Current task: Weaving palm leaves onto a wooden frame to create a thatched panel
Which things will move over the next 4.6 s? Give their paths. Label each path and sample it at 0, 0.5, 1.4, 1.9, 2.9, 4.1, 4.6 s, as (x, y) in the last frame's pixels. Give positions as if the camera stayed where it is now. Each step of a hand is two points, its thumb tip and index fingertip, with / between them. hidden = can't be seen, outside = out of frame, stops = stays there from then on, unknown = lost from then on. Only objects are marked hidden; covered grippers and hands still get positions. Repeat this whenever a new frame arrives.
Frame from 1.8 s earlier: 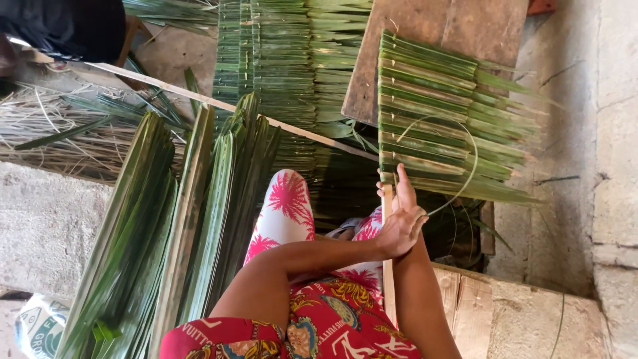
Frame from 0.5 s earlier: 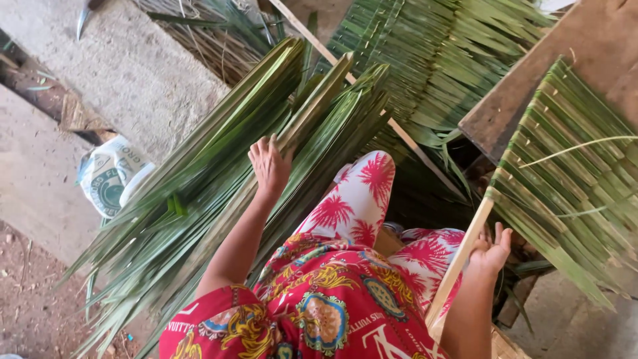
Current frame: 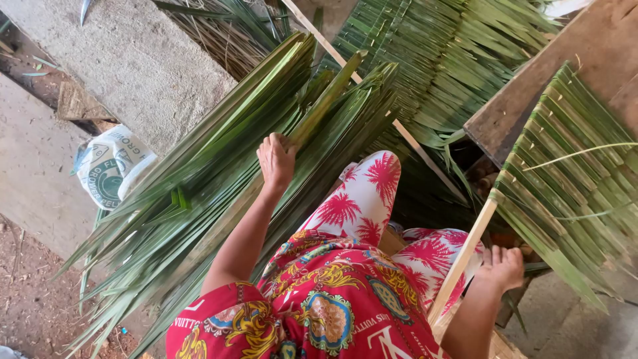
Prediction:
pale yellowish palm leaf: (267, 172) (310, 197) (300, 206) (300, 207) (301, 206) (301, 218) (301, 218)
long green palm leaf: hidden hidden (262, 190) (262, 191) (242, 159) (296, 196) (296, 196)
left hand: (296, 148)/(285, 142) (331, 184)/(332, 169) (310, 179)/(295, 164) (304, 173)/(296, 168) (276, 132)/(275, 130) (362, 157)/(360, 154) (364, 158)/(360, 154)
right hand: (515, 248)/(519, 246) (408, 185)/(400, 172) (358, 167)/(354, 168) (357, 167)/(354, 169) (358, 169)/(353, 167) (355, 172)/(356, 174) (358, 169)/(357, 174)

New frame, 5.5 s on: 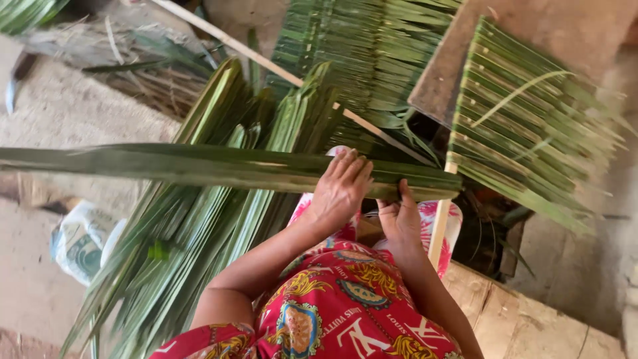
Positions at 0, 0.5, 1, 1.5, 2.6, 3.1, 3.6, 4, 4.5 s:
partly woven palm panel on a wooden stick: (513, 125) (513, 125) (513, 125) (513, 125) (513, 125) (506, 103) (509, 106) (514, 101) (510, 105)
pale yellowish palm leaf: (269, 182) (356, 165) (357, 167) (359, 165) (464, 200) (480, 194) (483, 195) (482, 204) (479, 198)
long green palm leaf: (264, 165) (360, 155) (363, 158) (365, 155) (469, 193) (484, 188) (486, 189) (485, 198) (481, 192)
left hand: (375, 176)/(373, 161) (428, 196)/(436, 174) (424, 193)/(434, 173) (428, 187)/(430, 171) (437, 174)/(423, 178) (429, 160)/(417, 162) (431, 162)/(419, 164) (433, 158)/(428, 165) (424, 171)/(431, 186)
right hand: (407, 179)/(403, 179) (467, 189)/(461, 193) (459, 182)/(453, 189) (451, 175)/(447, 187) (444, 178)/(440, 187) (487, 191)/(457, 195) (485, 170)/(476, 184) (474, 183)/(466, 198) (476, 182)/(467, 196)

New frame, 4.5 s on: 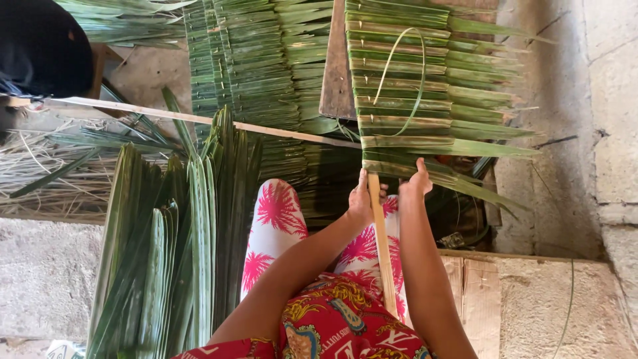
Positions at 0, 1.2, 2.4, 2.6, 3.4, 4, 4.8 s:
partly woven palm panel on a wooden stick: (414, 80) (415, 87) (412, 84) (414, 87) (414, 88) (412, 90) (420, 99)
thin stitching strip: (419, 31) (419, 31) (419, 36) (396, 36) (428, 93) (437, 118) (415, 143)
left hand: (363, 168)/(376, 179) (370, 144)/(366, 159) (376, 100)/(370, 97) (375, 89)/(370, 88) (383, 137)/(377, 138) (384, 142)/(377, 142) (366, 194)/(365, 192)
right hand: (424, 155)/(424, 170) (423, 141)/(421, 156) (386, 145)/(392, 161) (388, 146)/(394, 162) (390, 143)/(395, 159) (392, 150)/(395, 159) (394, 148)/(397, 161)

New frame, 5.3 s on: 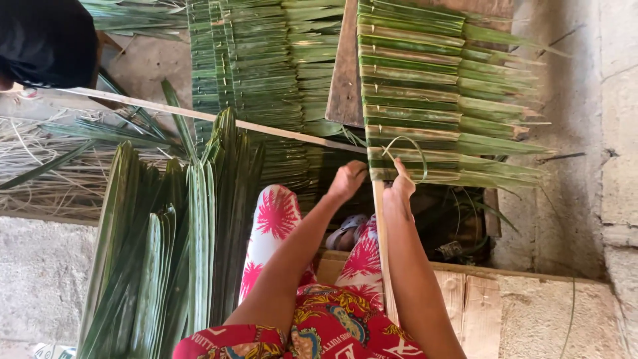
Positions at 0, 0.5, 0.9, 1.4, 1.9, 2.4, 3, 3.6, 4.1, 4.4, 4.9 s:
partly woven palm panel on a wooden stick: (424, 98) (421, 96) (419, 98) (417, 99) (420, 100) (423, 110) stops
thin stitching strip: (417, 146) (415, 146) (416, 146) (413, 145) (412, 143) (416, 123) (421, 100) (414, 110) (423, 113) (424, 145) (426, 156)
left hand: (367, 172)/(368, 168) (370, 173)/(370, 178) (372, 173)/(371, 179) (376, 177)/(372, 177) (386, 163)/(380, 162) (469, 36)/(471, 2) (403, 123)/(400, 120) (384, 138)/(386, 135) (401, 185)/(398, 177) (415, 226)/(418, 221) (419, 236)/(417, 236)
right hand: (397, 155)/(400, 163) (396, 154)/(400, 164) (395, 155)/(400, 164) (392, 155)/(399, 167) (390, 166)/(395, 165) (395, 167)/(395, 177) (397, 163)/(404, 177) (397, 161)/(403, 177) stops

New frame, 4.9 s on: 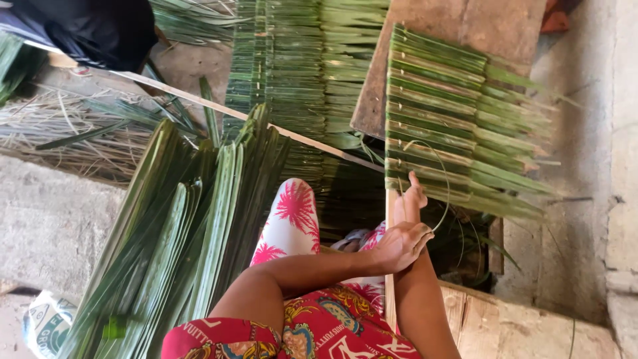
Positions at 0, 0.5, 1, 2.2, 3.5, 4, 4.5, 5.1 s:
thin stitching strip: (444, 168) (446, 103) stops
left hand: (431, 234)/(429, 234) (336, 215)/(334, 202) (237, 224)/(231, 220) (216, 216)/(217, 210) (247, 239)/(239, 231) (235, 227)/(202, 210) (207, 208)/(186, 190) (213, 212)/(182, 199)
right hand: (412, 166)/(414, 185) (430, 169)/(418, 182) (435, 174)/(430, 172) (434, 176)/(429, 173) (433, 176)/(428, 171) (438, 176)/(435, 173) (435, 176)/(434, 173) (431, 176)/(431, 173)

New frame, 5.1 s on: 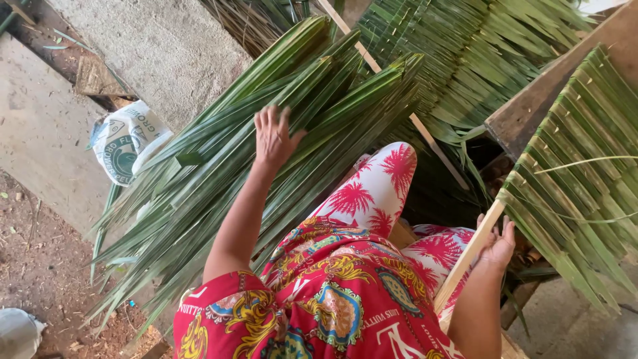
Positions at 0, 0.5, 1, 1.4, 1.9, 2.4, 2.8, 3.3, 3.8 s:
long green palm leaf: hidden hidden hidden (295, 148) (297, 154) (351, 169) (359, 182) (360, 180) (369, 185)
long green palm leaf: hidden hidden hidden hidden hidden (299, 146) (295, 146) (317, 137) (368, 170)
left hand: (303, 134)/(288, 107) (279, 127)/(277, 122) (305, 133)/(308, 116) (334, 138)/(323, 114) (331, 134)/(325, 122) (371, 168)/(365, 151) (320, 127)/(312, 116) (340, 154)/(324, 127) (387, 175)/(383, 151)
right hand: (516, 218)/(510, 214) (517, 218)/(510, 214) (516, 220)/(508, 216) (515, 226)/(508, 222) (534, 264)/(534, 261) (397, 177)/(398, 168) (406, 165)/(403, 171) (408, 160)/(406, 168) (427, 166)/(426, 165)

